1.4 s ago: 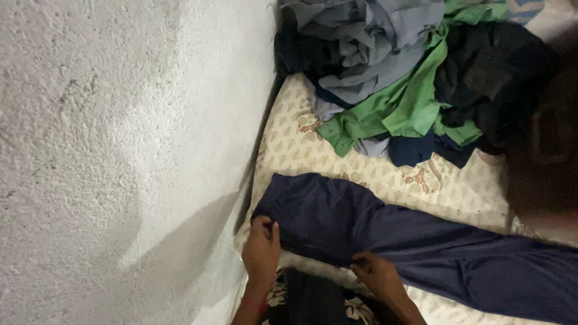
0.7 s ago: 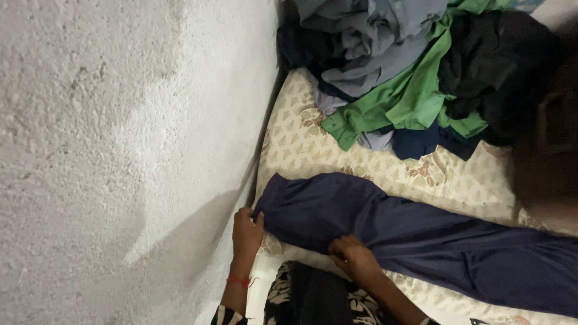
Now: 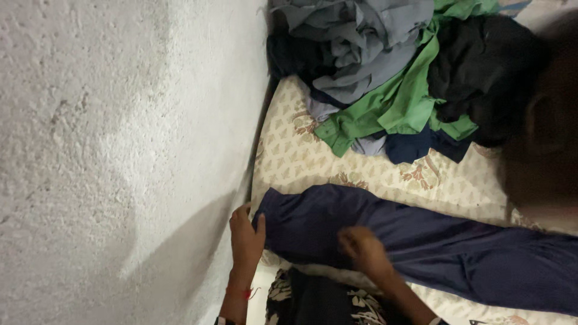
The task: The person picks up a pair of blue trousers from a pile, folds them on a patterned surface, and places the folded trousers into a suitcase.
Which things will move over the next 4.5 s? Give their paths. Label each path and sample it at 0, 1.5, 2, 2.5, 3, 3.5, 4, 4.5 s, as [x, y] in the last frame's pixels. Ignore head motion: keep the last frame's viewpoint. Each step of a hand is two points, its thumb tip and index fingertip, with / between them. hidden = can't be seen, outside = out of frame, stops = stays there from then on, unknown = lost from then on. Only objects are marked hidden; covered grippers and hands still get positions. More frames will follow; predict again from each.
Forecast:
navy blue trousers: [411, 242] [391, 231] [383, 221] [384, 214] [401, 216] [407, 226] [409, 225] [415, 220]
left hand: [262, 216]/[248, 204] [290, 188]/[275, 192] [281, 186]/[271, 185] [278, 167]/[254, 160] [315, 245]/[320, 226] [326, 248]/[328, 231] [421, 260]/[425, 250] [514, 264]/[514, 256]
right hand: [344, 243]/[343, 233] [358, 177]/[358, 176] [359, 170]/[360, 168] [357, 168]/[364, 154] [360, 246]/[359, 235] [370, 255]/[368, 246] [465, 269]/[466, 262] [537, 265]/[527, 259]

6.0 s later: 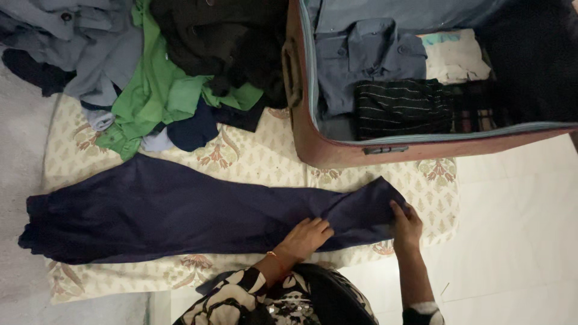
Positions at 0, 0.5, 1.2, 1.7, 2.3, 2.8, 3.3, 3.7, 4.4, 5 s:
navy blue trousers: [212, 215] [210, 215] [209, 214] [207, 213] [206, 219] [204, 223] [199, 223] [201, 222] [192, 230] [177, 231]
left hand: [320, 240]/[329, 235] [323, 243]/[325, 234] [317, 240]/[328, 233] [318, 242]/[329, 237] [284, 242]/[294, 238] [247, 245]/[249, 239] [234, 261]/[240, 252] [231, 264]/[238, 254] [173, 270]/[171, 252] [138, 282]/[147, 263]
right hand: [394, 206]/[396, 206] [388, 214]/[394, 212] [386, 206]/[397, 203] [386, 199]/[396, 197] [379, 203]/[388, 199] [314, 250]/[312, 240] [309, 259]/[306, 247] [309, 259]/[306, 249] [229, 268]/[227, 258] [222, 273]/[221, 263]

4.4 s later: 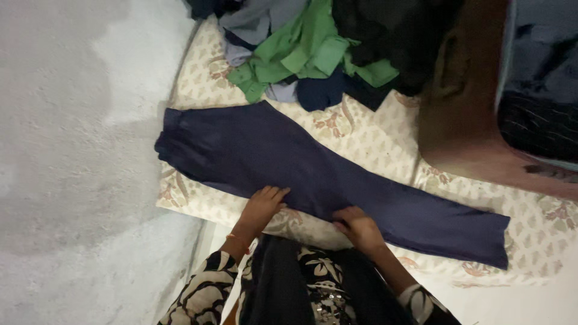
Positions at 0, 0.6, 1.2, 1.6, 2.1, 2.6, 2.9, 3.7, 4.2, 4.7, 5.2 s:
navy blue trousers: [312, 177] [298, 173] [297, 168] [292, 165] [296, 167] [294, 168] [296, 166] [308, 167] [290, 159] [290, 160] [286, 164]
left hand: [284, 206]/[287, 190] [251, 204]/[265, 191] [208, 189]/[220, 177] [214, 194]/[213, 167] [215, 178]/[211, 155] [265, 184]/[265, 163] [326, 214]/[333, 193] [378, 190]/[382, 199] [364, 201]/[360, 191] [358, 215]/[357, 195] [352, 220]/[353, 200]
right hand: [335, 224]/[335, 215] [329, 227]/[329, 217] [276, 207]/[276, 200] [271, 208]/[271, 195] [273, 206]/[276, 195] [366, 217]/[371, 210] [414, 229]/[419, 224] [439, 222]/[458, 218] [409, 222]/[410, 214] [436, 192]/[437, 190] [370, 186]/[368, 178]

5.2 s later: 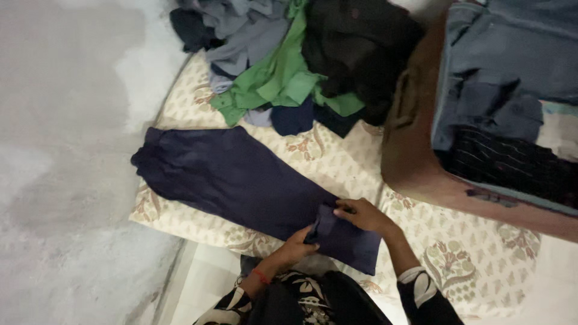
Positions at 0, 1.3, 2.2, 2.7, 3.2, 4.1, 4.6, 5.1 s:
navy blue trousers: [257, 188] [223, 183] [195, 179] [220, 182] [221, 179] stops
left hand: [318, 245]/[322, 226] [210, 197]/[211, 183] [143, 176]/[115, 165] [230, 235]/[243, 221] [270, 243]/[272, 239] [276, 233]/[274, 232] [274, 226]/[276, 235] [278, 230]/[280, 234]
right hand: [334, 212]/[335, 204] [236, 154]/[240, 157] [199, 148]/[198, 138] [307, 197]/[314, 184] [290, 191]/[292, 185] [288, 175]/[293, 180] [295, 179]/[305, 177] [285, 183]/[290, 182]

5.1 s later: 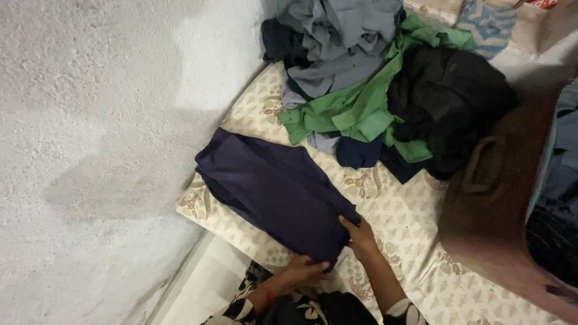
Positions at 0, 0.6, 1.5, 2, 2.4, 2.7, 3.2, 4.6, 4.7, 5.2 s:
navy blue trousers: [280, 192] [299, 205] [256, 177] [258, 179] [260, 174] [276, 141] [282, 187] [287, 179] stops
left hand: [327, 264]/[324, 266] [347, 278]/[349, 279] [224, 183]/[221, 181] [227, 175]/[207, 170] [229, 171]/[228, 158] [238, 164]/[242, 143] [237, 218]/[243, 204] [321, 191]/[320, 162] [324, 183]/[323, 158] [327, 183]/[327, 162]
right hand: [343, 217]/[344, 214] [372, 230]/[381, 232] [250, 147]/[258, 137] [244, 147]/[250, 128] [258, 149]/[273, 139] [315, 162]/[315, 140] [293, 238]/[308, 217] [325, 189]/[330, 182] [326, 189]/[329, 181] [340, 177]/[343, 158]

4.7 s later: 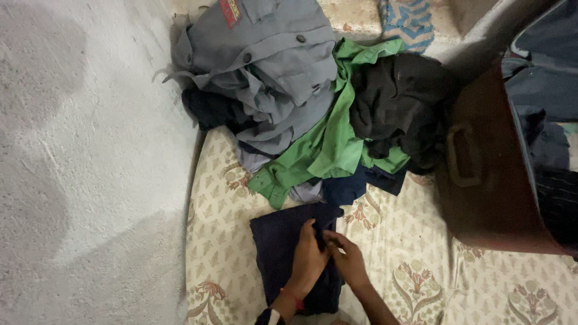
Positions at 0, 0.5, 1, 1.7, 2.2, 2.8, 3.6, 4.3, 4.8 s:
navy blue trousers: [287, 255] [290, 256] [290, 259] [300, 261] [295, 255] [299, 256] [293, 258] [293, 254] [293, 252]
left hand: [328, 244]/[313, 220] [331, 244]/[321, 223] [329, 236]/[322, 225] [284, 229]/[278, 217] [249, 224]/[244, 217] [262, 267]/[260, 270] [244, 230]/[251, 217] [246, 227]/[245, 221] [250, 229]/[248, 221]
right hand: [331, 243]/[328, 232] [339, 228]/[332, 209] [332, 240]/[331, 227] [324, 218]/[321, 226] [321, 206]/[324, 207] [333, 256]/[341, 255] [303, 288]/[307, 265] [308, 291]/[309, 265] [307, 290]/[310, 269]

